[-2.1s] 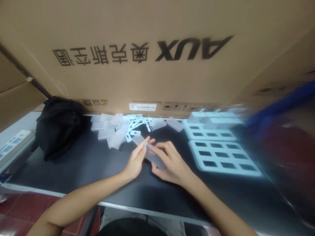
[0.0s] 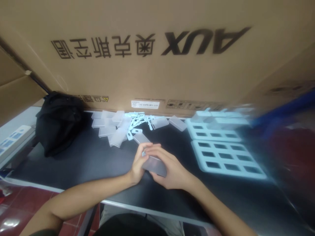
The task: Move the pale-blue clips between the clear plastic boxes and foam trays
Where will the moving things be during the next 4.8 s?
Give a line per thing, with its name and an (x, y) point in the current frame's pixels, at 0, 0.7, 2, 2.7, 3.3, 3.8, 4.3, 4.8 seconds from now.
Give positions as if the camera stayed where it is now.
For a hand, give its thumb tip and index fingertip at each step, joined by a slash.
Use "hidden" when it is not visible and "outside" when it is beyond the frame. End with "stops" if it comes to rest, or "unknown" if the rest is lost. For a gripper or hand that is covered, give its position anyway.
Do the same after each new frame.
clear plastic box: (156, 165) (157, 163) (158, 164) (159, 161) (159, 160) (159, 161) (154, 159) (178, 142)
pale-blue slotted lid: (144, 154) (145, 156) (157, 157) (159, 152) (160, 152) (160, 154) (160, 155) (189, 139)
pale-blue clip stick: hidden hidden (150, 123) (150, 111) (172, 152) (168, 152) (162, 154) (191, 138)
left hand: (149, 154)/(151, 146) (151, 161)/(147, 140) (158, 168)/(154, 153) (158, 164)/(157, 147) (159, 161)/(160, 149) (159, 162)/(160, 150) (158, 161)/(160, 149) (160, 161)/(159, 145)
right hand: (154, 169)/(145, 156) (154, 167)/(148, 149) (150, 124)/(151, 122) (151, 115)/(150, 117) (177, 143)/(175, 144) (177, 148)/(171, 150) (157, 158)/(154, 145) (179, 141)/(185, 127)

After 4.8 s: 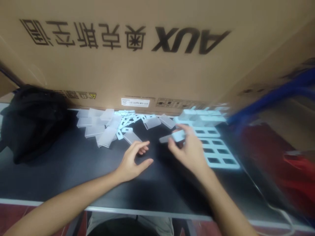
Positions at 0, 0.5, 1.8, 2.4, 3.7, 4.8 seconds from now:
clear plastic box: (152, 123) (152, 123) (152, 123) (152, 123) (151, 116) (145, 119)
left hand: (151, 160)/(150, 143) (149, 159)/(154, 154) (148, 160)/(153, 159) stops
right hand: (169, 138)/(174, 125) (189, 120)/(203, 111) (184, 119)/(201, 108) (157, 130)/(149, 117) (154, 120)/(153, 115) (153, 120)/(148, 117)

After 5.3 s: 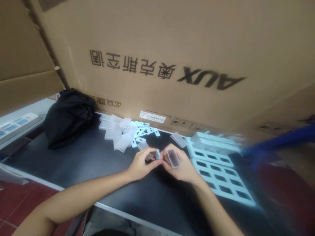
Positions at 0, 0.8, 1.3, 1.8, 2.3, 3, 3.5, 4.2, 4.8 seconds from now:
clear plastic box: (173, 158) (164, 163) (165, 165) (167, 170) (164, 170) (159, 176) (159, 176) (162, 171) (165, 172)
pale-blue slotted lid: (158, 155) (161, 160) (161, 163) (164, 169) (161, 169) (157, 166) (164, 166) (166, 163) (168, 167)
pale-blue clip stick: hidden hidden hidden hidden hidden hidden (145, 131) (179, 145) (185, 168)
left hand: (161, 162)/(160, 152) (163, 162)/(160, 159) (165, 163)/(158, 166) (164, 164)/(159, 169) (162, 170)/(159, 157) (155, 166)/(162, 175) (159, 171)/(162, 172) (168, 180)/(165, 167) (169, 180)/(162, 170)
right hand: (162, 161)/(165, 158) (161, 164)/(159, 148) (157, 168)/(156, 151) (158, 171)/(157, 160) (155, 174)/(152, 158) (150, 134)/(147, 135) (151, 134)/(146, 134) (177, 147)/(177, 148) (177, 169)/(181, 170)

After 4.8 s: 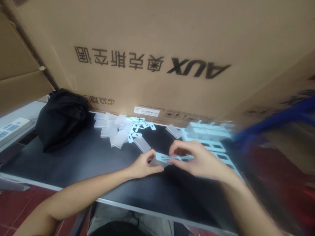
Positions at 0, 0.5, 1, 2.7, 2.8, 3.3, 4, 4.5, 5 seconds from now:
clear plastic box: (160, 163) (158, 163) (183, 155) (220, 141) (226, 144) stops
clear plastic box: (142, 144) (142, 144) (142, 144) (142, 144) (142, 144) (144, 146) (152, 146) (158, 153) (172, 144)
pale-blue slotted lid: (163, 158) (165, 160) (196, 153) hidden (231, 140) stops
pale-blue slotted lid: hidden hidden hidden hidden hidden hidden (152, 148) (152, 148) (158, 156)
pale-blue clip stick: (177, 157) (171, 160) (204, 153) hidden hidden hidden hidden hidden hidden
bunch of clear plastic boxes: (104, 122) (104, 122) (104, 122) (102, 121) (102, 121) (107, 121) (112, 124) (114, 124) (114, 124)
left hand: (164, 170)/(158, 161) (164, 171)/(158, 162) (165, 173)/(165, 157) (104, 124)/(104, 120) (106, 125)/(106, 121) (112, 124)/(112, 120) (108, 120)/(109, 116) (139, 150)/(141, 146) (148, 155)/(148, 155)
right hand: (170, 159)/(174, 160) (168, 167)/(169, 161) (201, 157)/(193, 151) (213, 139)/(214, 135) (192, 141)/(191, 137) (145, 153)/(145, 144) (159, 149)/(151, 142) (161, 154)/(153, 148) (168, 146)/(170, 145)

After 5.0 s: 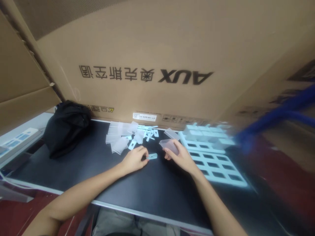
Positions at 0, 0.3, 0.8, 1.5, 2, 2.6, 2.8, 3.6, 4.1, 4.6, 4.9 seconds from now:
clear plastic box: (169, 147) (167, 155) (163, 162) (164, 163) (153, 157) (156, 164) (157, 164) (157, 163) (161, 161) (209, 143) (207, 143)
pale-blue slotted lid: (152, 156) (152, 151) (154, 153) (158, 153) (152, 148) (155, 157) (154, 157) (155, 157) (166, 156) (219, 139) (215, 139)
pale-blue clip stick: hidden hidden hidden hidden hidden (150, 140) (152, 142) (165, 148) (171, 156) (222, 139) (219, 138)
left hand: (147, 159)/(147, 159) (147, 154)/(148, 152) (152, 161)/(152, 158) (152, 163)/(158, 155) (150, 160)/(152, 152) (153, 167)/(154, 157) (153, 167)/(154, 157) (154, 166)/(154, 157) (160, 170)/(159, 159) (162, 155)/(161, 147) (162, 153)/(162, 145)
right hand: (164, 148)/(167, 147) (162, 153)/(162, 153) (158, 162)/(156, 159) (157, 160)/(155, 159) (158, 139)/(156, 142) (155, 144)/(151, 137) (159, 147)/(158, 146) (159, 153)/(160, 155) (168, 160)/(162, 156) (219, 143)/(214, 140) (216, 143)/(211, 139)

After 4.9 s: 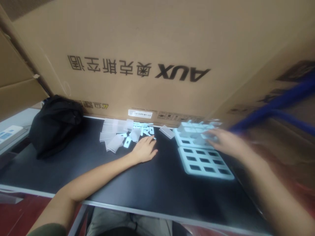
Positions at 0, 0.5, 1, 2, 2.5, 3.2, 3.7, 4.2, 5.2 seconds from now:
clear plastic box: (167, 132) (167, 132) (165, 131) (164, 144) (157, 158) (157, 158) (155, 158) (148, 147) (146, 157)
pale-blue slotted lid: (127, 142) (127, 142) (127, 142) (139, 159) (144, 155) (147, 155) (147, 155) (144, 141) (147, 150)
left hand: (157, 151)/(157, 142) (148, 168)/(151, 167) (137, 167)/(138, 166) (140, 167)/(138, 160) (145, 159)/(142, 156) (148, 163)/(146, 158) (148, 166)/(145, 157) (141, 152)/(134, 145) (144, 160)/(138, 152)
right hand: (208, 140)/(203, 135) (207, 141)/(202, 137) (168, 134)/(171, 130) (161, 147)/(163, 139) (156, 163)/(153, 152) (153, 164)/(150, 151) (148, 163)/(148, 145) (150, 147)/(145, 143) (151, 137)/(147, 132)

